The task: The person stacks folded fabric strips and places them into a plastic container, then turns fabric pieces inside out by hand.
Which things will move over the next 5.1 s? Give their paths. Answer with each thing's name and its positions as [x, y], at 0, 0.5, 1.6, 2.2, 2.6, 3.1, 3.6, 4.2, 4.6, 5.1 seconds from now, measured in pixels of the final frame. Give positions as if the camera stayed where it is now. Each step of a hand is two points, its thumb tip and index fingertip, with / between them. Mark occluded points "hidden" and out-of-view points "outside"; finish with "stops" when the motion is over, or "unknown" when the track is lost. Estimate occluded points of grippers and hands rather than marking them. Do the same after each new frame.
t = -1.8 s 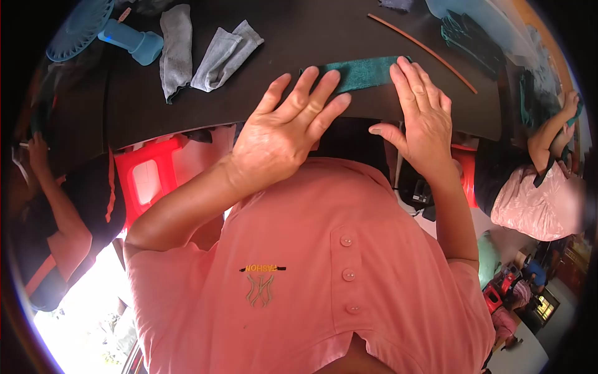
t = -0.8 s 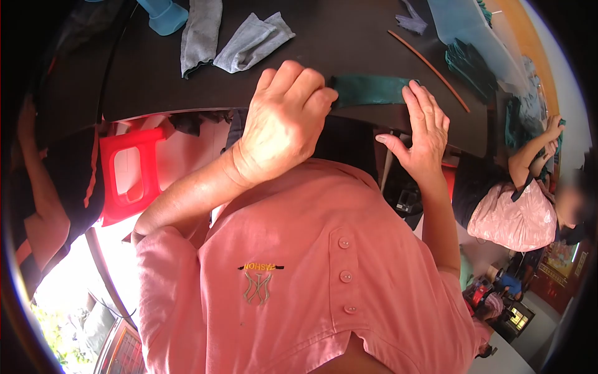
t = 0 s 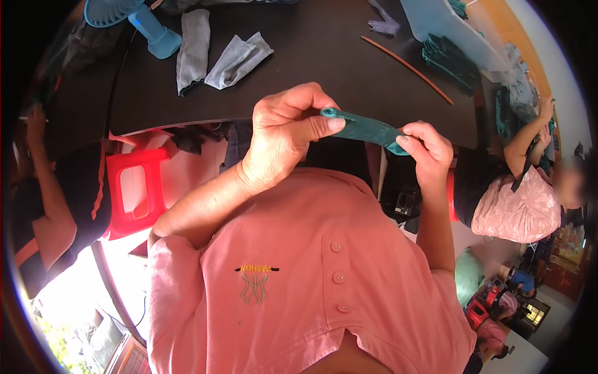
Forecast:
dark green velvet strip: [365, 129] [343, 116] [354, 111] [357, 122] [372, 119] [413, 126] [462, 121] [468, 54] [455, 52] [447, 55]
left hand: [340, 124]/[335, 121] [340, 124]/[340, 119] [360, 120]/[359, 116] [359, 114]/[359, 110] [371, 107]/[369, 101] [411, 131]/[412, 112] [442, 125]/[438, 122] [447, 42]/[442, 40] [436, 42]/[435, 41] [434, 49]/[420, 42]
right hand: [399, 140]/[404, 131] [352, 122]/[359, 112] [366, 110]/[371, 108] [367, 107]/[374, 103] [380, 103]/[383, 105] [432, 103]/[435, 97] [487, 116]/[488, 111] [485, 67]/[486, 64] [474, 63]/[476, 63] [461, 66]/[464, 69]

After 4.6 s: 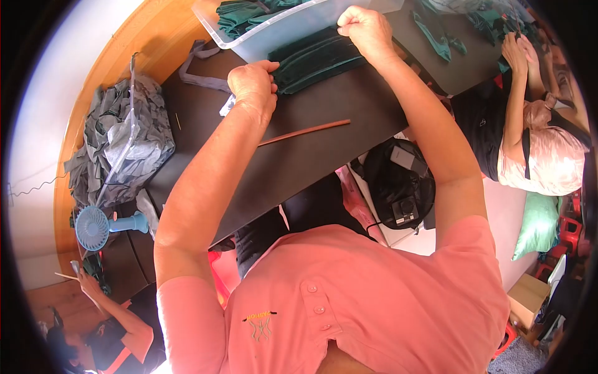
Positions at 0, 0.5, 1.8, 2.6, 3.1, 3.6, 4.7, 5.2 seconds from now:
stack of dark green velvet strips: [319, 64] [319, 64] [324, 70] [342, 71] [336, 80] [340, 87] [311, 94] [177, 92]
left hand: [276, 65]/[270, 68] [282, 73]/[270, 77] [297, 85]/[278, 77] [305, 71]/[306, 61] [307, 89]/[305, 74] [309, 97]/[300, 83] [275, 114]/[274, 95] [178, 106]/[174, 97]
right hand: [345, 25]/[346, 22] [342, 40]/[355, 36] [360, 61]/[368, 54] [361, 64]/[368, 53] [363, 73]/[363, 59] [376, 85]/[380, 68] [356, 90]/[358, 74] [175, 75]/[178, 63]

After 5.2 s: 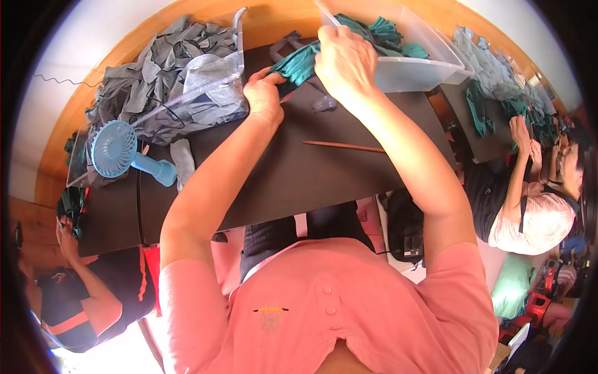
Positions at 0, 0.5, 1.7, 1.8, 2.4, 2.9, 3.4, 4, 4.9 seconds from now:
stack of dark green velvet strips: [299, 65] [275, 29] [276, 40] [274, 39] [278, 42] [278, 40] stops
left hand: [281, 77]/[275, 68] [259, 39]/[254, 42] [302, 69]/[294, 60] [310, 73]/[303, 66] [312, 78]/[313, 71] [302, 57]/[296, 53] [283, 50]/[282, 38] [270, 55]/[268, 49] [263, 35]/[257, 33]
right hand: [320, 51]/[327, 43] [288, 13]/[288, 19] [297, 26]/[304, 26] [294, 23]/[300, 23] [298, 31]/[305, 30] [298, 30]/[308, 27] [295, 34]/[293, 32] [302, 36]/[297, 31] [297, 41]/[294, 37]

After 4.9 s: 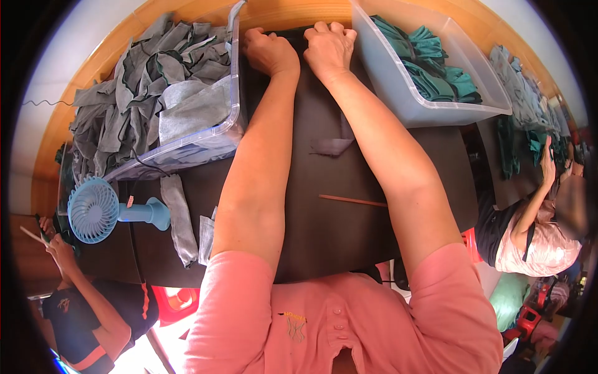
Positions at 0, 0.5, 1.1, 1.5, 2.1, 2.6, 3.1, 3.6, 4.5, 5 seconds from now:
stack of dark green velvet strips: [294, 40] [294, 35] [295, 31] [302, 40] [306, 41] [305, 35] [300, 57] stops
thin purple-grey fabric ribbon: [345, 129] [345, 129] [345, 129] [345, 129] [345, 129] [345, 129] [345, 129] [345, 129] [345, 129] [295, 109]
light grey sewn fabric piece: [206, 238] [206, 238] [206, 238] [206, 238] [206, 238] [206, 238] [206, 238] [210, 233] [221, 243] [221, 248]
thin brown wooden stick: [368, 202] [368, 202] [368, 202] [368, 202] [368, 202] [368, 202] [368, 202] [343, 197] [332, 205] [327, 208]
left hand: [270, 36]/[261, 33] [268, 33]/[262, 27] [275, 32]/[269, 18] [296, 54]/[288, 39] [295, 55]/[285, 39] [295, 50]/[282, 33] [293, 257]/[293, 248] [216, 251]/[209, 246] [221, 258]/[216, 260] [219, 263]/[217, 267]
right hand: [315, 46]/[310, 41] [316, 24]/[315, 21] [312, 33]/[307, 30] [319, 43]/[320, 39] [327, 44]/[328, 39] [320, 36]/[322, 32] [297, 178]/[296, 164] [333, 196]/[330, 196] [320, 198]/[323, 194] [287, 144]/[277, 139]

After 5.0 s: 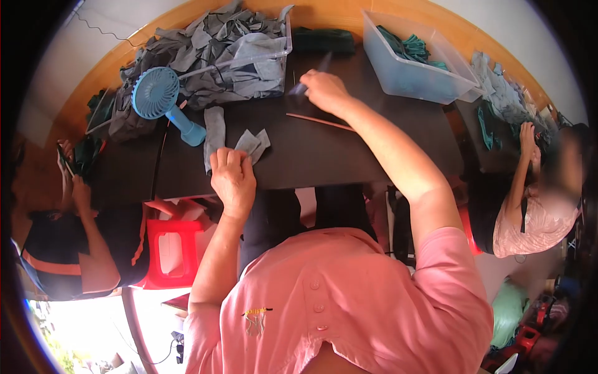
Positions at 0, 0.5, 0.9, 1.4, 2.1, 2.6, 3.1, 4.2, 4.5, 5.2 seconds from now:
thin purple-grey fabric ribbon: [320, 68] [276, 97] stops
light grey sewn fabric piece: [250, 147] [236, 154] [265, 151] [290, 158] [284, 161] [282, 166] [280, 168] [288, 164] [291, 171] [296, 166]
left hand: [245, 158]/[244, 158] [234, 155]/[231, 154] [246, 134]/[248, 131] [289, 161]/[287, 159] [286, 166]/[281, 162] [193, 119]/[189, 109] [195, 120]/[193, 110] [291, 172]/[282, 169] [284, 168]/[289, 167] [290, 172]/[292, 169]
right hand: [312, 89]/[305, 87] [294, 96]/[290, 86] [269, 135]/[270, 132] [293, 137]/[297, 146] [285, 149]/[288, 143] [287, 155]/[289, 144] [287, 156]/[289, 146] [293, 156]/[292, 148] [295, 156]/[293, 149] [306, 161]/[302, 154]

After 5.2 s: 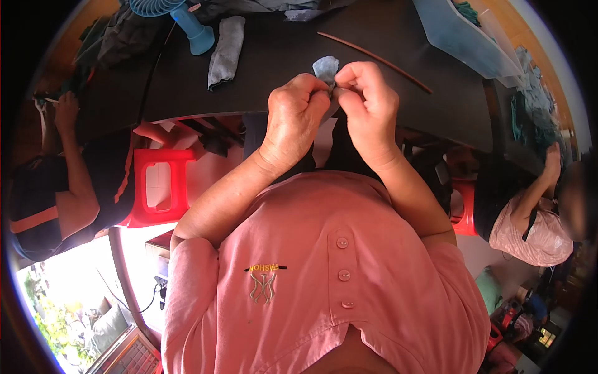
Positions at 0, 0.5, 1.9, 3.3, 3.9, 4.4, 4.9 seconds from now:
light grey sewn fabric piece: [330, 90] [333, 108] [339, 112] [332, 116] [338, 129] [331, 143] [326, 150]
left hand: [321, 95]/[324, 92] [334, 99]/[334, 95] [330, 106]/[342, 102] [316, 118]/[340, 102] [327, 133]/[350, 117] [317, 145]/[335, 134] [315, 144]/[328, 139]
right hand: [344, 86]/[343, 76] [349, 94]/[358, 84] [343, 121]/[352, 120] [328, 153]/[336, 149] [350, 135]/[358, 134] [351, 137]/[345, 134] [347, 143]/[345, 145]

